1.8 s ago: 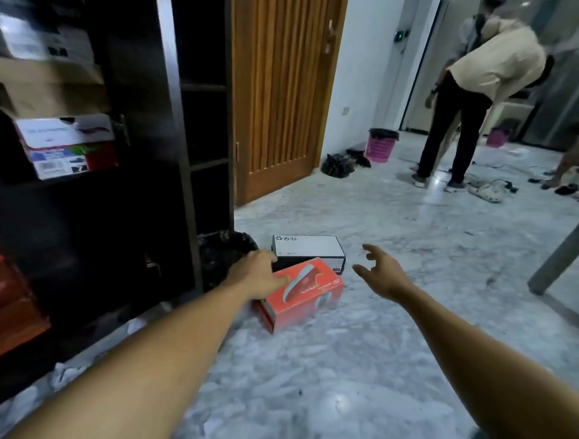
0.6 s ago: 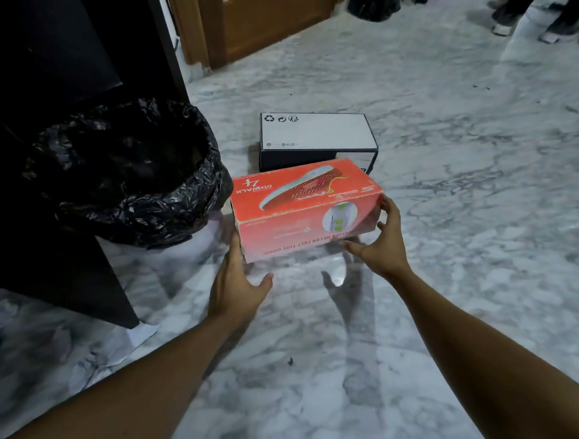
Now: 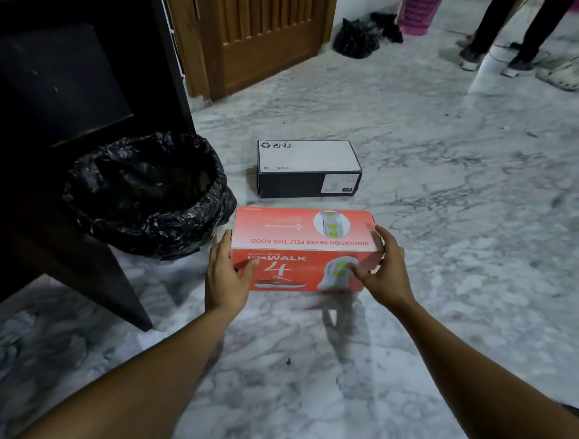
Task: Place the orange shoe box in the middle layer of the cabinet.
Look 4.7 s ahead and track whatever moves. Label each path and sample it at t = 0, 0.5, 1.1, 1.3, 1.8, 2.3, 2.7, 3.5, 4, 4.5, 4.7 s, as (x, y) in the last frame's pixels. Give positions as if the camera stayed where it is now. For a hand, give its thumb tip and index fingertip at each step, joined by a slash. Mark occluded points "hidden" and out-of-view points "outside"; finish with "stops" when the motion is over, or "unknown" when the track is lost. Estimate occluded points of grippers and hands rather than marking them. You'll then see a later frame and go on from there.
orange shoe box: (306, 249) (306, 247) (307, 265) (307, 265) (361, 194) hidden hidden hidden hidden hidden hidden
left hand: (258, 258)/(229, 227) (261, 292)/(233, 255) (275, 302)/(234, 254) (277, 303)/(236, 250) (292, 266)/(244, 148) unknown
right hand: (350, 265)/(375, 227) (342, 299)/(367, 268) (340, 301)/(374, 258) (338, 304)/(366, 258) (399, 279)/(458, 197) unknown

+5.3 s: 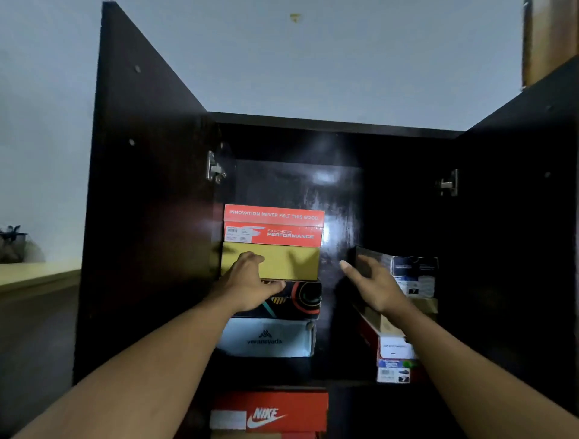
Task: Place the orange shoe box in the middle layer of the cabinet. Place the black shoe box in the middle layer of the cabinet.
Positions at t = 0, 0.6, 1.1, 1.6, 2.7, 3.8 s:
left hand: (285, 282)/(261, 255) (571, 434)/(505, 370) outside outside outside outside
right hand: (341, 264)/(357, 254) outside outside outside outside outside

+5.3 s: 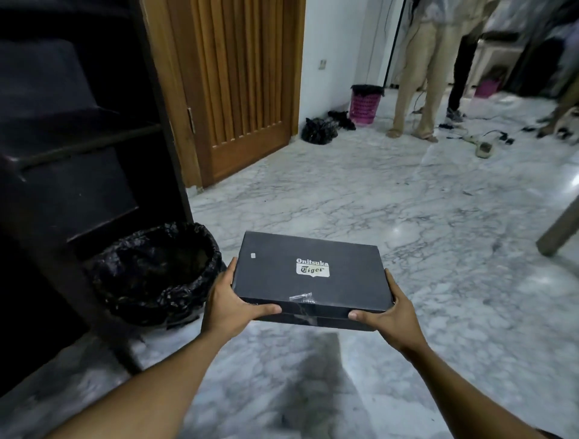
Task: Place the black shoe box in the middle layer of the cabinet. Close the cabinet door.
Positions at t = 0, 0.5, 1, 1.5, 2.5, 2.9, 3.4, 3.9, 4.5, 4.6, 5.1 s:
right hand: (350, 318)/(373, 268) (527, 249)/outside unknown

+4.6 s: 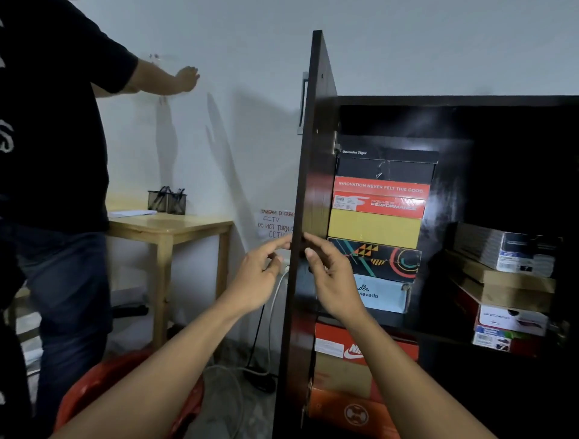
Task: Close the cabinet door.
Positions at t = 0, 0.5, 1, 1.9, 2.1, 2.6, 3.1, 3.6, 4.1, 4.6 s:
dark cabinet door with left hinges: (307, 228) (367, 244) (371, 244) (350, 397) stops
dark cabinet door with right hinges: outside outside outside outside outside outside (516, 266) (501, 256) (419, 427) (419, 427)
left hand: (281, 254)/(295, 233) (385, 270)/(398, 240) (376, 280)/(386, 237) (500, 274)/(505, 227) outside outside (473, 260)/(478, 211) (437, 270)/(443, 221) (437, 271)/(439, 222) (398, 394)/(393, 336)
right hand: (308, 252)/(304, 233) (402, 286)/(425, 238) (420, 276)/(444, 233) outside outside outside (455, 307)/(485, 265) (433, 315)/(453, 273) (436, 317)/(449, 275) (443, 408)/(452, 364)

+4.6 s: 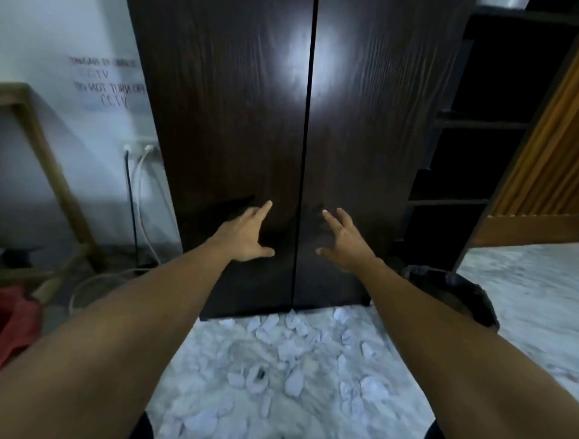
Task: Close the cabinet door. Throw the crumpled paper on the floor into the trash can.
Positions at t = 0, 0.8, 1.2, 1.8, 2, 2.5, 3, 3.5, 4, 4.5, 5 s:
bunch of crumpled white paper: (226, 412) (226, 412) (201, 383) (219, 371) (215, 375) (221, 370) (229, 359) (235, 357) (229, 360) (231, 352) (227, 357)
bunch of crumpled white paper: (289, 358) (289, 358) (283, 361) (270, 353) (268, 357) (272, 354) (269, 351) (266, 353) (264, 369) (262, 353) (264, 346)
left hand: (275, 252)/(269, 198) outside (224, 423)/(217, 404) (209, 363)/(192, 351) (188, 344)/(164, 333) (235, 392)/(222, 356) (235, 362)/(228, 338) (250, 344)/(251, 331) (230, 384)/(224, 341) (245, 367)/(237, 337) (236, 366)/(229, 342)
right hand: (318, 250)/(326, 211) outside (263, 405)/(272, 391) (265, 377)/(275, 357) (265, 381)/(278, 361) (273, 363)/(282, 344) (264, 358)/(264, 340) (259, 341)/(261, 328) (271, 413)/(267, 355) (262, 415)/(266, 354) (265, 384)/(277, 334)

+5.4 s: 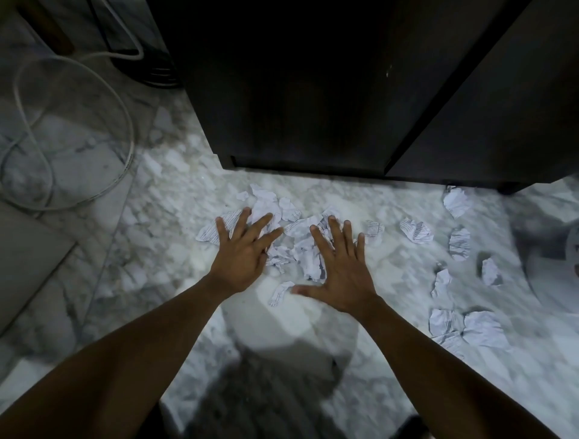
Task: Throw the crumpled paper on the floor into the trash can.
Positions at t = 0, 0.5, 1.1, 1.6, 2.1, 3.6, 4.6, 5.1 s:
bunch of crumpled white paper: (258, 220) (255, 217) (252, 203) (258, 197) (257, 194) (270, 209) stops
bunch of crumpled white paper: (312, 243) (306, 243) (321, 202) (321, 200) (319, 200) (314, 209) (303, 211) (310, 196)
left hand: (263, 249)/(278, 226) (279, 236)/(265, 230) (277, 213)/(282, 182) (295, 208)/(285, 186) (277, 200)/(273, 192) (277, 205)/(275, 199) (272, 215)/(276, 199) (267, 209)/(279, 198)
right hand: (290, 291)/(315, 225) (280, 311)/(307, 231) (299, 223)/(331, 186) (305, 216)/(331, 177) (301, 207)/(310, 191) (301, 213)/(311, 198) (279, 226)/(281, 190) (310, 212)/(299, 194)

